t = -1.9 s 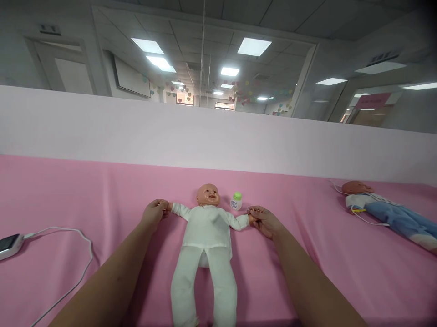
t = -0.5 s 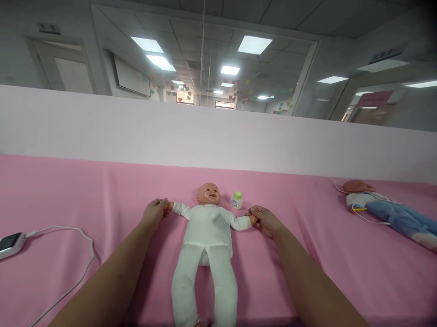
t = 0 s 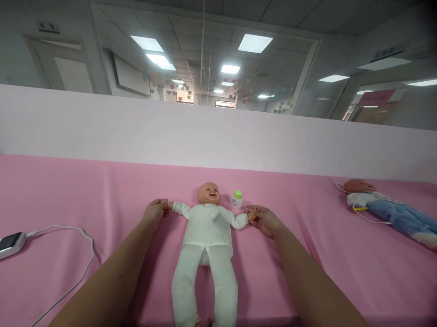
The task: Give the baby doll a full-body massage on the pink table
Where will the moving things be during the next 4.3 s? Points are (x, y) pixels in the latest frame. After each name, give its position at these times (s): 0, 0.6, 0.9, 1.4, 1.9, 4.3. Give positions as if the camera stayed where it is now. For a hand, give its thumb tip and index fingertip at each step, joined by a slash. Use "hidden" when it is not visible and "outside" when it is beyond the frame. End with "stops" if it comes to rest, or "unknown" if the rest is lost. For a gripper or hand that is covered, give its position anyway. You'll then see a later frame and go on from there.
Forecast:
left hand: (169, 205)/(168, 203) (172, 206)/(166, 206) (174, 204)/(167, 206) (171, 204)/(164, 208) (172, 217)/(163, 212) outside/(172, 308)
right hand: (250, 210)/(249, 208) (247, 209)/(249, 205) (248, 207)/(247, 202) (247, 207)/(244, 206) (248, 210)/(245, 209) (244, 204)/(249, 196)

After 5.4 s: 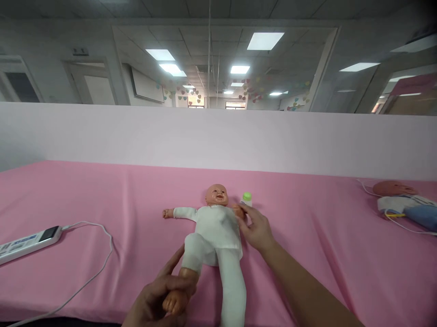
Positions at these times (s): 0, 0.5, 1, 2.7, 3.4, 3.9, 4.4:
right hand: (238, 217)/(237, 205) (260, 214)/(265, 212) (251, 203)/(255, 192) (264, 204)/(272, 198) (228, 225)/(220, 218) (254, 203)/(261, 195) (262, 212)/(267, 210)

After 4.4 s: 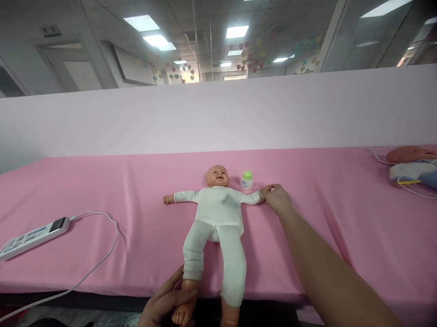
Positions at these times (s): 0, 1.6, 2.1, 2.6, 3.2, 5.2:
right hand: (261, 190)/(267, 187) (255, 181)/(262, 174) (258, 188)/(264, 184) (256, 181)/(262, 174) (230, 206)/(221, 202) (237, 195)/(238, 184)

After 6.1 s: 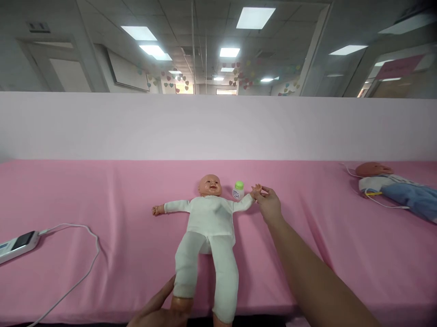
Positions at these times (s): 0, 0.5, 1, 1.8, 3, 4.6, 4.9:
right hand: (253, 192)/(259, 188) (255, 199)/(259, 195) (237, 199)/(239, 189) (226, 208)/(225, 202) (257, 201)/(266, 198) unknown

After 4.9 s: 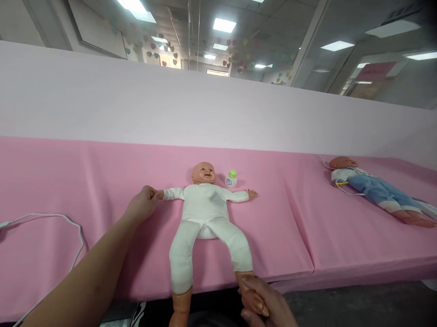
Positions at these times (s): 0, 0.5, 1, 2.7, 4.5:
left hand: (162, 192)/(156, 198) (166, 184)/(161, 191) (195, 191)/(197, 184) (178, 185)/(176, 181) (191, 194)/(192, 184)

